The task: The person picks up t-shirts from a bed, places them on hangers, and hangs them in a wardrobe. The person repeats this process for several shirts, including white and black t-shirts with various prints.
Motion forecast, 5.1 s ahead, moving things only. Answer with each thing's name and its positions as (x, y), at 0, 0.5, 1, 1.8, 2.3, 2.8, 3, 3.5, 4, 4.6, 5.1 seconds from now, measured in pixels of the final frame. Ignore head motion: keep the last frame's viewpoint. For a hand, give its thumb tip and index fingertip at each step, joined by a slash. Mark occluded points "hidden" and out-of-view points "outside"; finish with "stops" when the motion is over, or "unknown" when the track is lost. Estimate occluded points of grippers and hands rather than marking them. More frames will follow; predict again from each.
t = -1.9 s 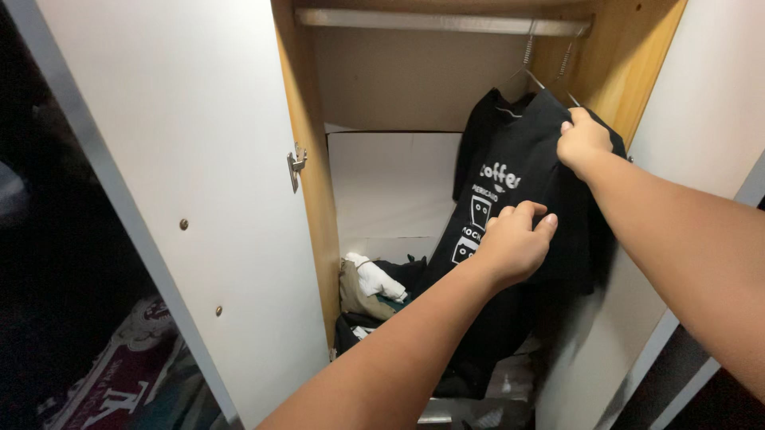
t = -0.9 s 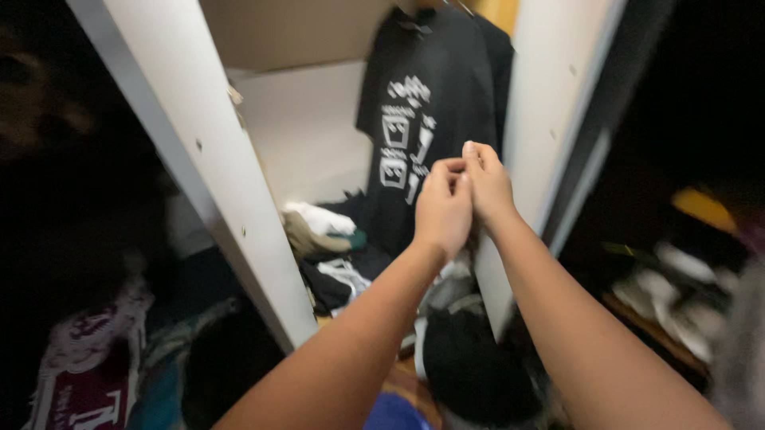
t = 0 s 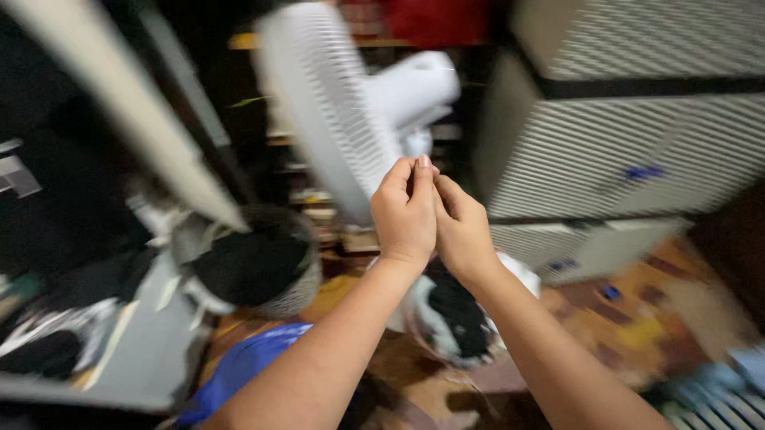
left hand: (423, 159)/(429, 176) outside outside outside outside outside outside outside unknown
right hand: (426, 187)/(417, 175) outside outside outside outside outside outside unknown

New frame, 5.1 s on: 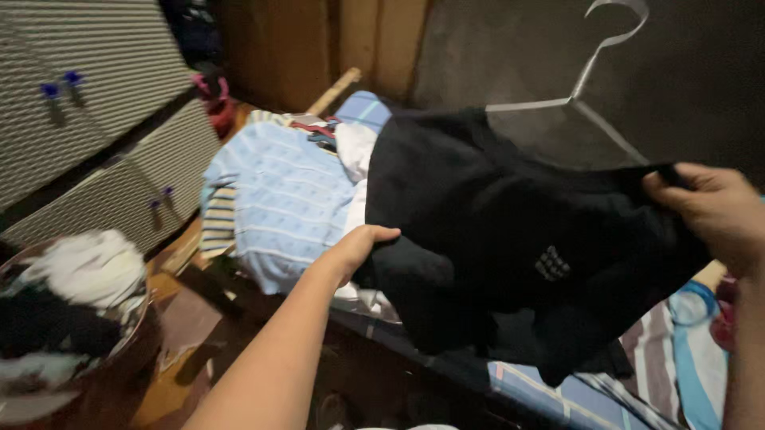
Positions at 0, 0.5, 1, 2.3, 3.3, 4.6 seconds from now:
black small-logo t-shirt on hanger: (508, 245) (314, 230) (98, 327) outside outside hidden
left hand: (398, 227)/(404, 243) (186, 221)/(177, 228) outside outside outside unknown
right hand: (647, 181)/(641, 195) (421, 169)/(412, 155) (186, 217)/(172, 210) outside outside unknown

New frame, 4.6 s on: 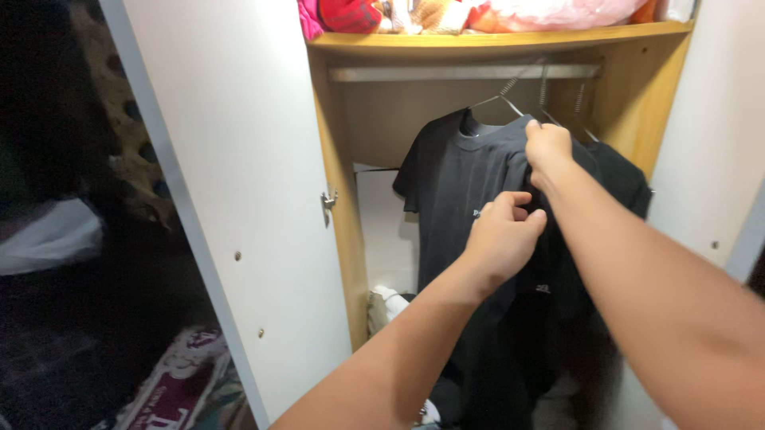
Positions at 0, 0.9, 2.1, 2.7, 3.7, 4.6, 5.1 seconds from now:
black small-logo t-shirt on hanger: (484, 251) (508, 270) (461, 263) (461, 263) hidden hidden hidden
left hand: (542, 214)/(524, 197) (537, 230)/(523, 217) (482, 349)/(474, 333) outside unknown
right hand: (531, 120)/(523, 134) (528, 130)/(540, 145) (501, 332)/(510, 335) outside unknown

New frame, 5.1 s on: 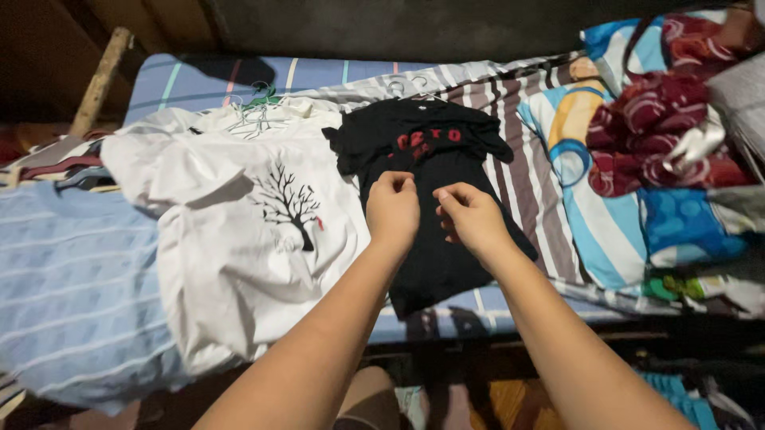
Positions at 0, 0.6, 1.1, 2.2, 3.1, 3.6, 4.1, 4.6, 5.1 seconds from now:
black TOKYO t-shirt on hanger: (433, 191) (433, 191) (365, 176) (397, 197) (429, 200) (513, 356) outside hidden outside
left hand: (408, 181)/(407, 181) (361, 210)/(343, 206) (325, 232)/(293, 235) (351, 275)/(344, 274) (370, 159)/(357, 169) (209, 292)/(177, 285) outside outside outside
right hand: (441, 196)/(435, 200) (425, 189)/(425, 197) (382, 195)/(383, 201) (430, 141)/(439, 132) (469, 134)/(468, 134) (360, 133)/(359, 137) (186, 301)/(184, 303) outside outside

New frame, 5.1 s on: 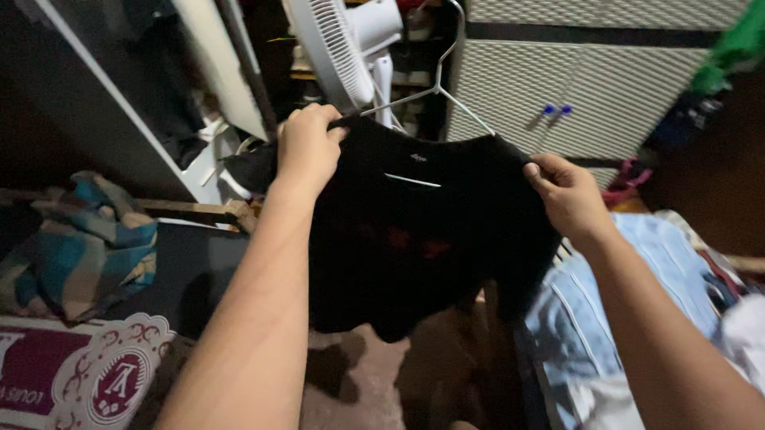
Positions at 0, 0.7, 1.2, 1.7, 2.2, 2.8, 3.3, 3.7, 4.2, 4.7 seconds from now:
black TOKYO t-shirt on hanger: (406, 233) (410, 164) (270, 37) outside outside outside outside outside outside outside
left hand: (341, 133)/(337, 120) (292, 111)/(283, 103) (188, 24)/(183, 31) outside outside outside outside outside outside outside
right hand: (525, 167)/(521, 167) (460, 118)/(465, 119) (346, 27)/(348, 38) outside outside outside outside outside outside outside

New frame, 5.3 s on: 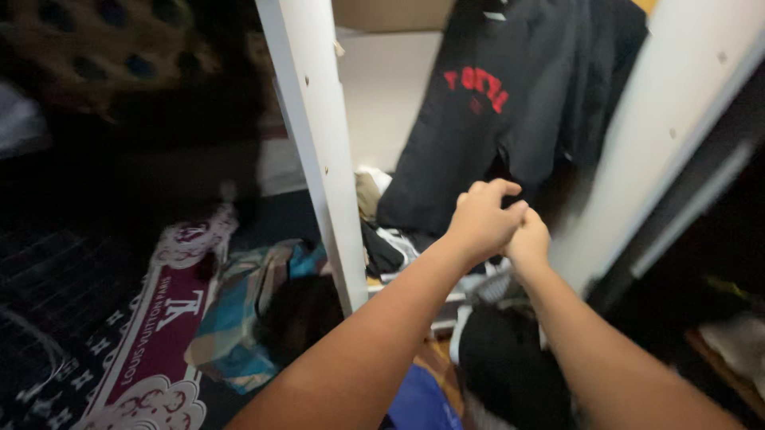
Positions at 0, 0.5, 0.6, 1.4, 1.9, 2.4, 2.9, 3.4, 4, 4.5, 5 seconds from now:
left hand: (523, 206)/(515, 190) (548, 292)/(557, 281) (572, 323)/(580, 312) unknown
right hand: (503, 211)/(500, 216) (569, 342)/(563, 335) (588, 381)/(580, 374) unknown

